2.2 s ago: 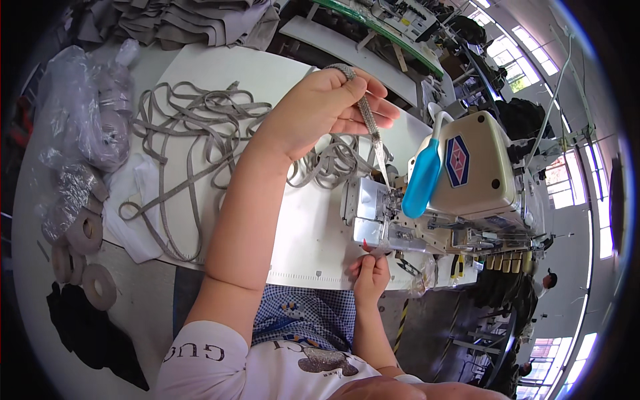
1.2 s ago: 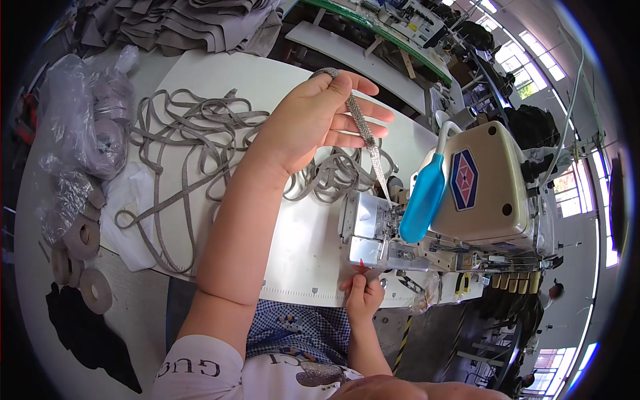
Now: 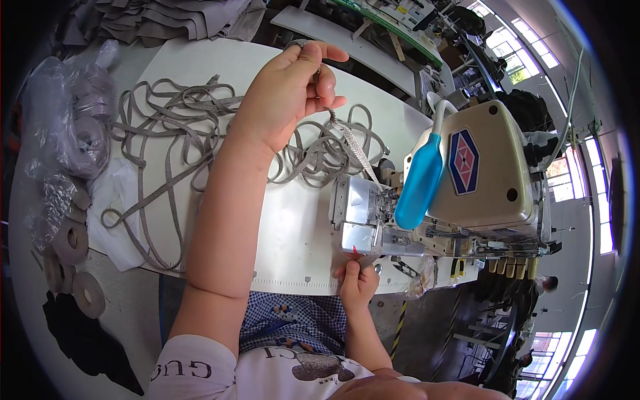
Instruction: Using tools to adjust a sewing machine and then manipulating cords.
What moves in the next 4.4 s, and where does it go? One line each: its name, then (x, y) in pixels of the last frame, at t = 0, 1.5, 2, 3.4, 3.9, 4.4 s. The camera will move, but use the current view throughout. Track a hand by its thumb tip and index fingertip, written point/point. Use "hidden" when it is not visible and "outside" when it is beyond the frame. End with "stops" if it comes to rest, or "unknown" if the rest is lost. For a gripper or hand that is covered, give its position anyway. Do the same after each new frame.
grey woven cord: (345, 133) (339, 146) (354, 144) (376, 235) (378, 230) (378, 229)
left hand: (319, 43)/(342, 60) (337, 61)/(351, 81) (358, 94)/(345, 51) (399, 178)/(404, 179) (404, 167)/(402, 171) (400, 175)/(399, 178)
right hand: (352, 259)/(343, 266) (353, 260)/(345, 263) (352, 261)/(345, 260) (377, 259)/(357, 256) stops

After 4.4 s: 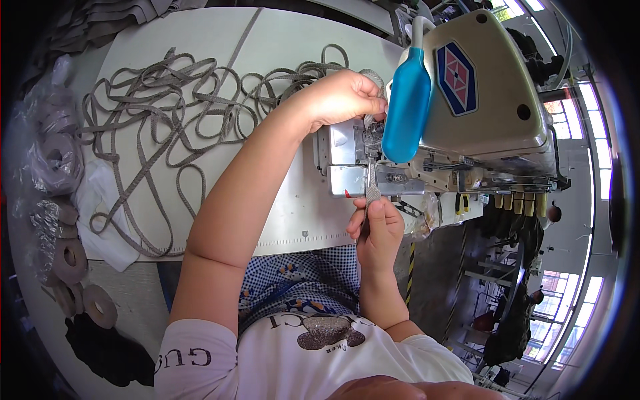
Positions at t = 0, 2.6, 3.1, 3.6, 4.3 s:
grey woven cord: (371, 170) (372, 121) stops
left hand: (386, 108)/(385, 112) (386, 99)/(384, 102) (386, 99)/(384, 102) (387, 96)/(383, 102) (387, 93)/(385, 100)

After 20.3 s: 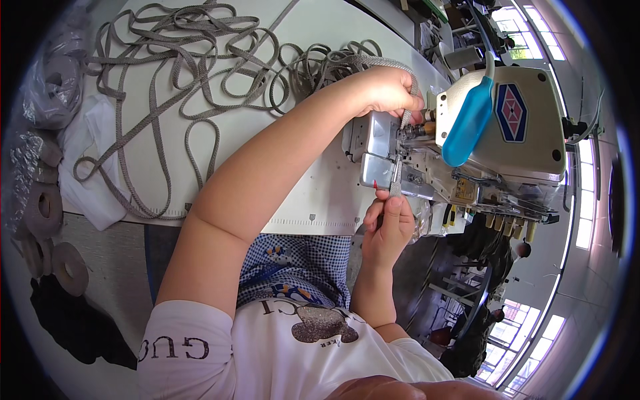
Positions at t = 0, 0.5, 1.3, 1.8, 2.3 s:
grey woven cord: (406, 120) (408, 120) (389, 173) (378, 177) (392, 171)
left hand: (424, 105)/(422, 109) (422, 106)/(421, 109) (418, 102)/(412, 103) (395, 82)/(400, 86) (418, 104)/(415, 106)
right hand: (398, 197)/(379, 193) (397, 197)/(378, 195) (385, 194)/(367, 191) (376, 196)/(359, 190) (387, 195)/(370, 192)

